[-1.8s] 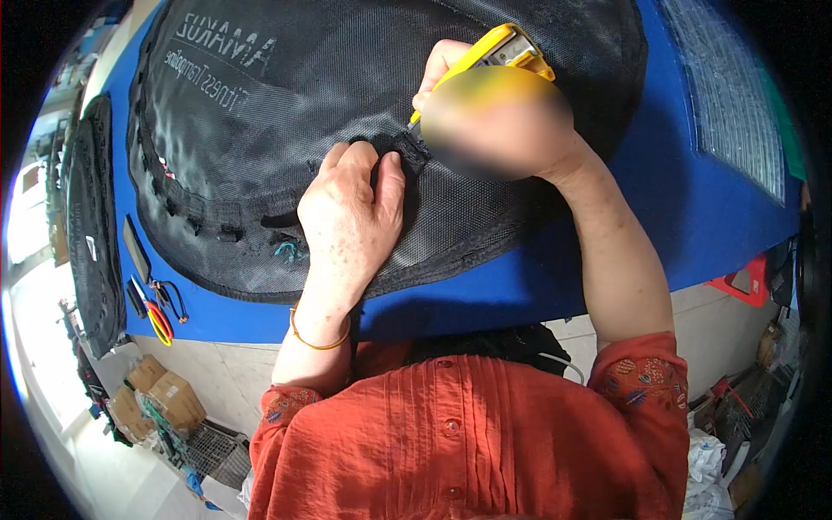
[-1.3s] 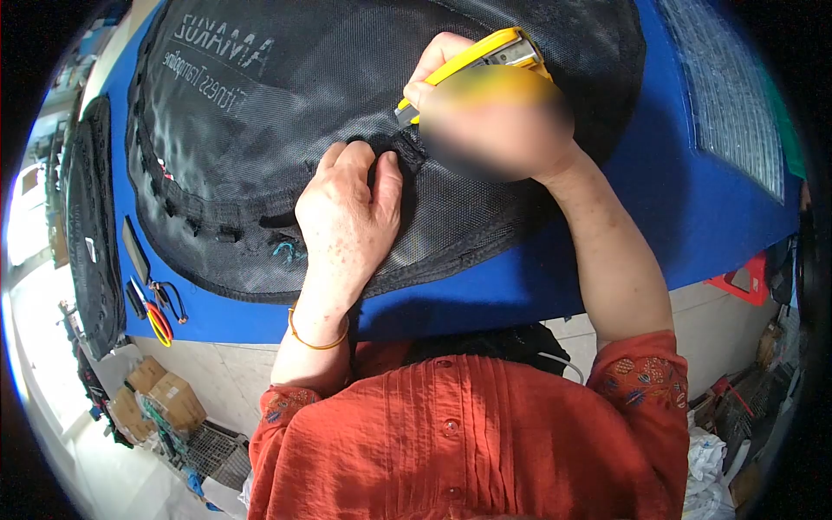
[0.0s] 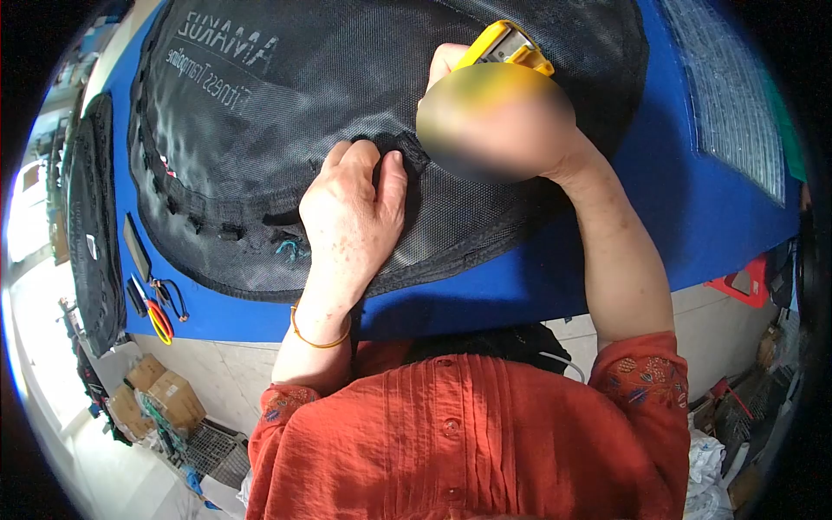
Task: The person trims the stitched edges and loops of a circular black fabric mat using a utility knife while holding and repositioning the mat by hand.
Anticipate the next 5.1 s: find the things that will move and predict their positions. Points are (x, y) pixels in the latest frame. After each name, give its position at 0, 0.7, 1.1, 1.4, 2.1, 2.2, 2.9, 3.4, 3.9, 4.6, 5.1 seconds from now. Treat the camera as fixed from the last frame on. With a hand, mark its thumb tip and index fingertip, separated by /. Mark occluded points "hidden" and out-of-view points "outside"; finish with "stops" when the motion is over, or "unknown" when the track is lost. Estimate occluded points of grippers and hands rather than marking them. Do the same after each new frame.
yellow utility knife: (489, 57) (500, 52) (495, 59) (495, 62) (502, 69) (496, 77) (493, 78) (499, 66) (490, 77) stops
left hand: (396, 154)/(374, 179) (414, 160)/(376, 173) (404, 161)/(377, 180) stops

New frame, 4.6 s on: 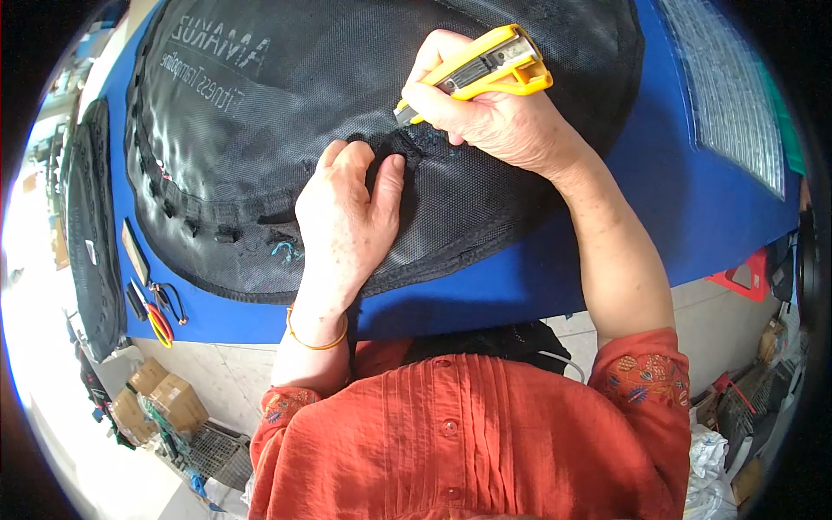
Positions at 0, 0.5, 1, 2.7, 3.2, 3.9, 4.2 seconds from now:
yellow utility knife: (481, 70) (479, 72) (483, 68) (482, 73) (479, 77) (501, 47) (496, 45)
left hand: (397, 158)/(369, 181) (397, 158)/(369, 181) (397, 157)/(369, 180) (396, 157)/(367, 183) (396, 157)/(366, 183) (407, 165)/(367, 170) (409, 180)/(391, 147)
right hand: (412, 106)/(424, 101) (407, 104)/(421, 99) (409, 102)/(424, 97) (418, 116)/(427, 107) (421, 125)/(436, 125) (432, 73)/(443, 83) (433, 64)/(441, 73)

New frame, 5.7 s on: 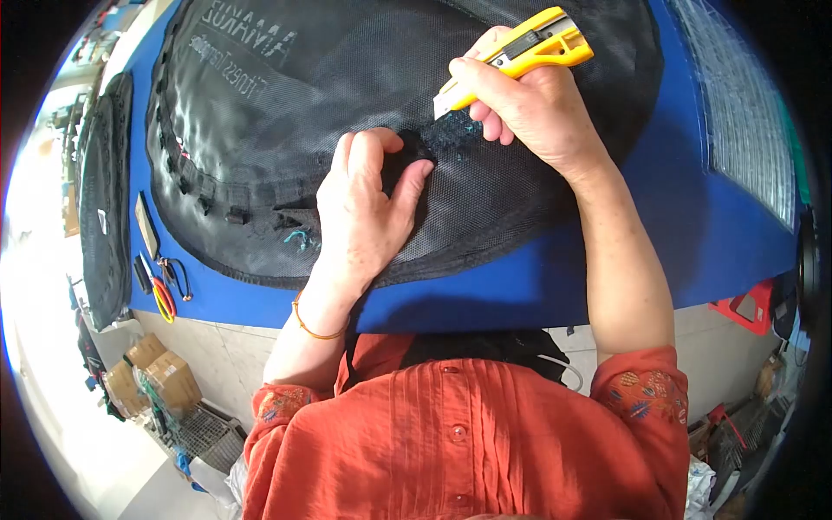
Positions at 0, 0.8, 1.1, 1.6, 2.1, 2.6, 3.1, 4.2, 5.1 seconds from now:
yellow utility knife: (520, 53) (493, 83) (490, 86) (496, 100) (498, 101) (509, 92) (506, 102) (500, 104) (508, 92)
left hand: (428, 168)/(393, 146) (405, 160)/(377, 158) (405, 160)/(378, 158) (404, 157)/(380, 156) (404, 159)/(379, 156) (401, 155)/(379, 151) (402, 159)/(378, 158) (401, 161)/(377, 161) (413, 169)/(374, 163)
right hand: (456, 69)/(462, 91) (430, 112)/(445, 129) (431, 118)/(440, 123) (438, 126)/(447, 126) (437, 122)/(452, 126) (446, 110)/(456, 116) (439, 124)/(449, 124) (435, 125)/(447, 124) (441, 114)/(451, 122)

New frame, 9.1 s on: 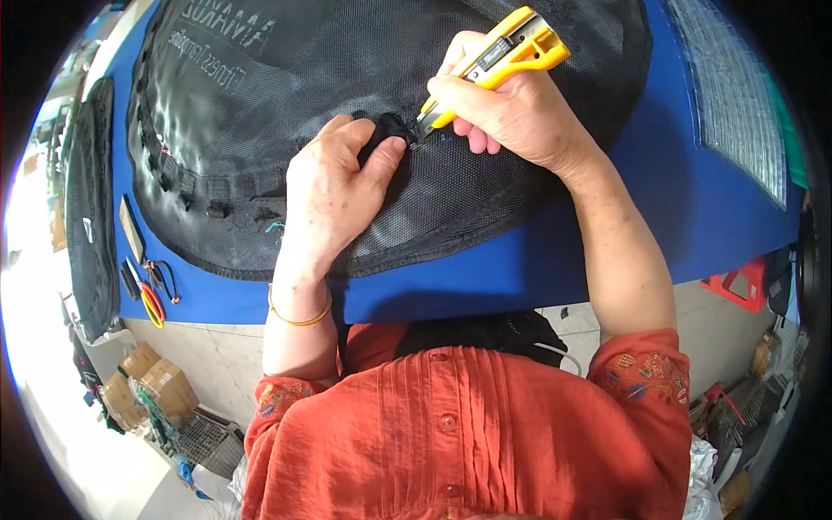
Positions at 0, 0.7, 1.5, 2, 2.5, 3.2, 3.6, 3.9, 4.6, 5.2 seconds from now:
yellow utility knife: (499, 62) (489, 71) (486, 74) (495, 73) (491, 76) (482, 76) (484, 76) (489, 75) (513, 46) (571, 33)
round black trampoline mat: (373, 74) (371, 72) (372, 73) (371, 74) (369, 72) (367, 71) (366, 71) (367, 72) (358, 65) (309, 71)
left hand: (400, 143)/(364, 158) (394, 141)/(367, 155) (392, 143)/(362, 155) (387, 137)/(359, 144) (381, 140)/(362, 148) unknown
right hand: (435, 85)/(445, 94) (422, 86)/(427, 85) (425, 111)/(439, 111) (432, 105)/(442, 109) (424, 89)/(431, 87) (418, 90)/(425, 87) (422, 96)/(429, 97) (425, 96)/(435, 98) (460, 43)/(455, 56) outside

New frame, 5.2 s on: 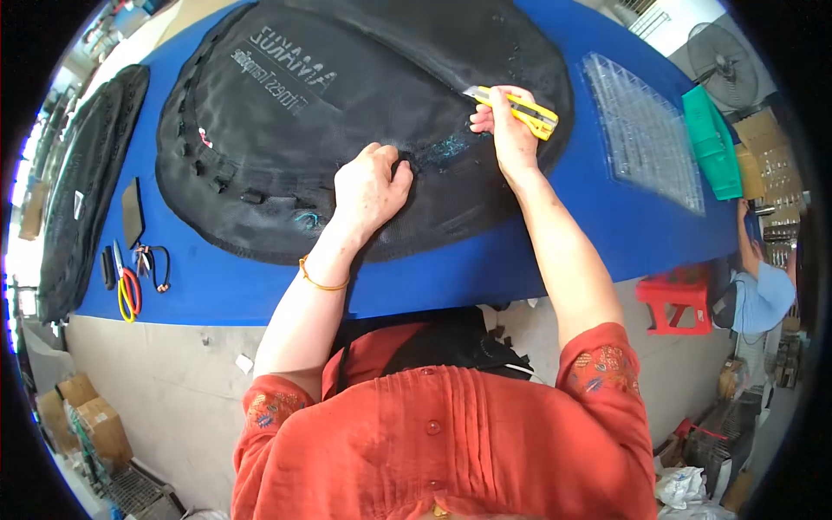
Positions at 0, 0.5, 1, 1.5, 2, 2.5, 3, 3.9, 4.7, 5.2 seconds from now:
yellow utility knife: (517, 110) (565, 164) (484, 113) (499, 97) (495, 99) (496, 103) stops
round black trampoline mat: (368, 110) (362, 93) (379, 71) (363, 74) (368, 96) (403, 104) (398, 109) (404, 117) stops
left hand: (407, 164)/(391, 169) (409, 164)/(393, 169) (405, 168)/(392, 170) (354, 200)/(336, 195) (275, 168)/(270, 159) (442, 162)/(415, 153) (421, 144)/(410, 163) (401, 146)/(388, 167) (434, 161)/(415, 172) (422, 158)/(411, 174)
right hand: (494, 88)/(495, 88) (554, 137)/(555, 132) (458, 95)/(463, 88) (476, 80)/(475, 78) (472, 82)/(469, 81) stops

